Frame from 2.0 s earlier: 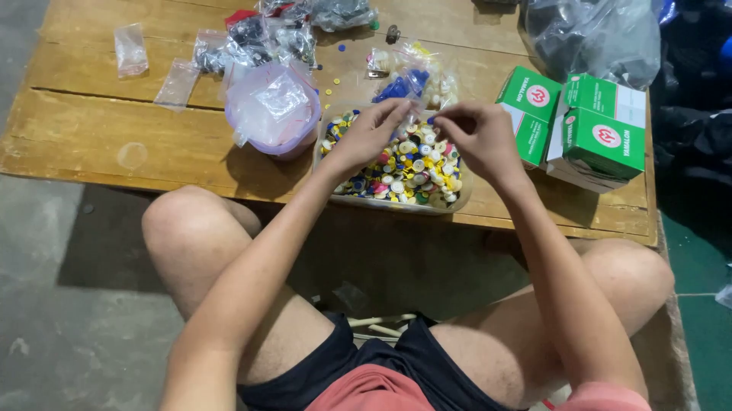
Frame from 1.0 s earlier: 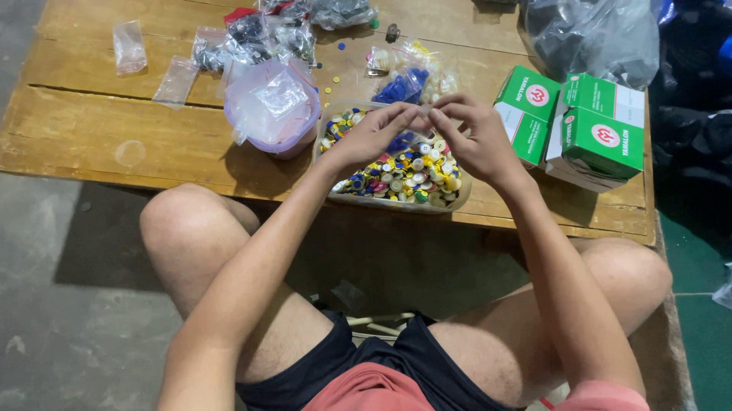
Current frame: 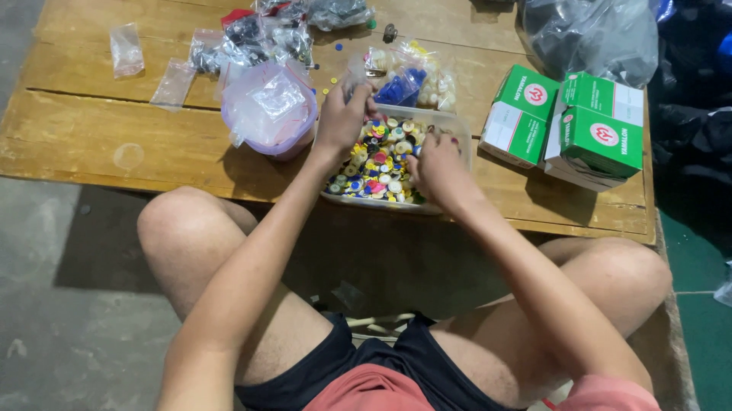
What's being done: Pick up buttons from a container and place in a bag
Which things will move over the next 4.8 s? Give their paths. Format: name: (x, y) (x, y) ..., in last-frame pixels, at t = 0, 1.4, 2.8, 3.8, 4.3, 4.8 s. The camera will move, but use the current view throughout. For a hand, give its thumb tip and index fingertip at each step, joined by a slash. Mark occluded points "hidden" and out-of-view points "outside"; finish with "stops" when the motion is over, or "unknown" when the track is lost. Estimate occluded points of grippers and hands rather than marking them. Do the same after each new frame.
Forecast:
small clear zip bag of blue buttons: (357, 82) (361, 108) (385, 126) (396, 138) (384, 117) (388, 127)
left hand: (370, 88)/(378, 92) (377, 107)/(367, 120) (407, 127)/(390, 126) (409, 151)/(414, 140) (408, 111)/(395, 107) (402, 138)/(392, 117)
right hand: (407, 159)/(427, 149) (429, 149)/(424, 137) (414, 147)/(409, 138) (411, 134)/(400, 127) (409, 166)/(407, 162) (408, 155)/(404, 147)

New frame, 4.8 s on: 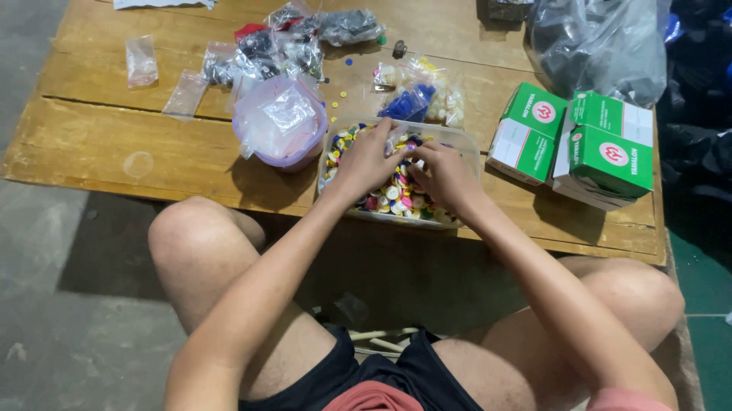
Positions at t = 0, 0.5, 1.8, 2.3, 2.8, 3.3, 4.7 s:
small clear zip bag of blue buttons: (395, 140) (391, 147) (388, 142) (387, 133) (387, 136) (380, 133) (386, 132)
left hand: (409, 152)/(400, 132) (391, 166)/(390, 139) (400, 162)/(393, 135) (408, 144)/(403, 139) (406, 151)/(404, 141) (396, 153)/(390, 137) (408, 143)/(409, 133)
right hand: (414, 168)/(410, 160) (411, 168)/(404, 156) (405, 160)/(403, 160) (405, 159)/(404, 157) (404, 157)/(401, 156) (410, 159)/(406, 155) (411, 146)/(410, 139)

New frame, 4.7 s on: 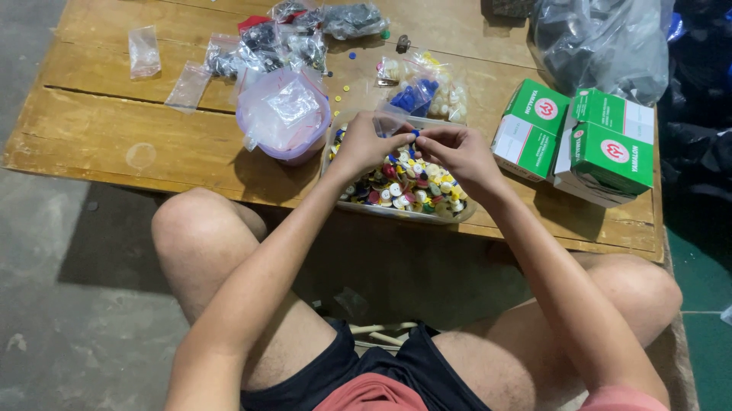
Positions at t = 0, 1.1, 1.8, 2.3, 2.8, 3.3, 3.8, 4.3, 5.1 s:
small clear zip bag of blue buttons: (389, 126) (387, 121) (399, 133) (403, 149) (410, 154) (411, 153) (415, 147) (421, 139) (417, 102)
blue button: (416, 134) (418, 121) (439, 113) hidden hidden hidden hidden hidden hidden
left hand: (410, 137)/(412, 128) (422, 122)/(418, 117) (427, 135)/(418, 135) (418, 156)/(417, 144) (426, 164)/(430, 145) (442, 170)/(437, 156) (434, 166)/(437, 153) (432, 163)/(433, 133) (403, 105)/(408, 70)
right hand: (414, 140)/(413, 133) (417, 133)/(418, 113) (436, 122)/(442, 106) (420, 153)/(405, 143) (425, 144)/(411, 137) (425, 144)/(415, 135) (410, 149)/(412, 133) (441, 126)/(446, 118) (436, 137)/(438, 120)

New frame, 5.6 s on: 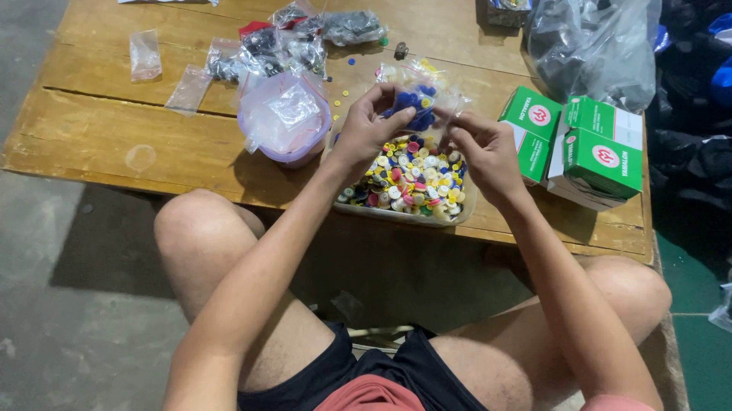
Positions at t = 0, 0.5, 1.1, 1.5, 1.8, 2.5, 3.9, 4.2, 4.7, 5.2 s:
small clear zip bag of blue buttons: (420, 111) (417, 121) (421, 128) (420, 136) (413, 141) (402, 132) (392, 130) (392, 132) (385, 135) (381, 125)
left hand: (415, 112)/(408, 92) (422, 113)/(417, 103) (432, 123)/(426, 114) (429, 138)/(430, 119) (427, 138)/(420, 125) (420, 132)/(416, 122) (414, 145)/(408, 109) (418, 147)/(412, 113) (416, 146)/(414, 124) (417, 133)/(412, 120)
right hand: (449, 131)/(436, 123) (436, 133)/(432, 125) (434, 134)/(438, 127) (441, 131)/(440, 130) (428, 142)/(431, 130) (447, 128)/(447, 125) (410, 152)/(412, 144) (422, 139)/(424, 130) (421, 139)/(418, 125) (425, 134)/(426, 117)

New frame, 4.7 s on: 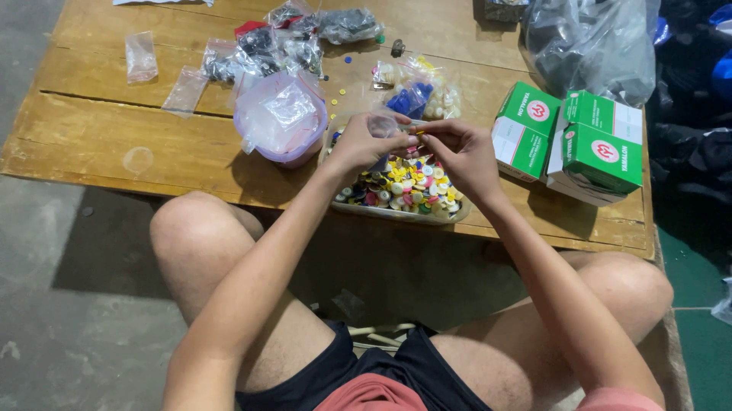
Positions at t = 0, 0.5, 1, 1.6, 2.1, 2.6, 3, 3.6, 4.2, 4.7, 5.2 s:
small clear zip bag of blue buttons: (383, 131) (379, 122) (400, 144) (401, 150) (407, 149) (389, 109) (384, 109) (373, 132) (373, 135) (379, 122) (386, 119)
blue button: hidden hidden hidden hidden hidden hidden hidden hidden hidden (407, 142) (419, 125)
left hand: (415, 143)/(412, 120) (415, 130)/(410, 116) (431, 157)/(429, 142) (426, 164)/(421, 154) (427, 159)/(424, 165) (393, 87)/(408, 91) (391, 92)/(395, 94) (376, 156)/(370, 127) (376, 155)/(373, 124) (397, 140)/(381, 124) (418, 118)/(405, 114)
right hand: (419, 135)/(417, 121) (423, 130)/(424, 113) (427, 127)/(428, 117) (412, 153)/(411, 146) (428, 135)/(431, 132) (406, 156)/(405, 139) (406, 143)/(402, 144) (404, 155)/(404, 147) (414, 153)/(410, 144) (408, 146)/(406, 130) (419, 130)/(421, 118)

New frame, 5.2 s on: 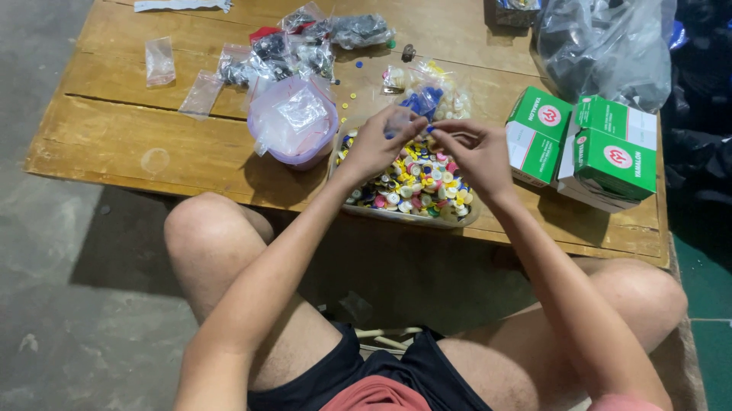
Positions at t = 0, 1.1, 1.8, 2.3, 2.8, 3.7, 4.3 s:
small clear zip bag of blue buttons: (397, 123) (412, 144) (377, 131) (374, 118) (378, 149) (381, 141) (393, 157)
left hand: (429, 122)/(415, 118) (438, 156)/(435, 144) (369, 76)/(406, 106) (402, 134)/(385, 120) (384, 191)/(371, 155) (395, 158)/(392, 148) (410, 178)/(395, 162)
right hand: (430, 134)/(432, 122) (423, 148)/(424, 148) (399, 196)/(386, 181) (423, 165)/(418, 161) (408, 199)/(435, 171) (435, 163)/(416, 144) (416, 198)/(422, 171)

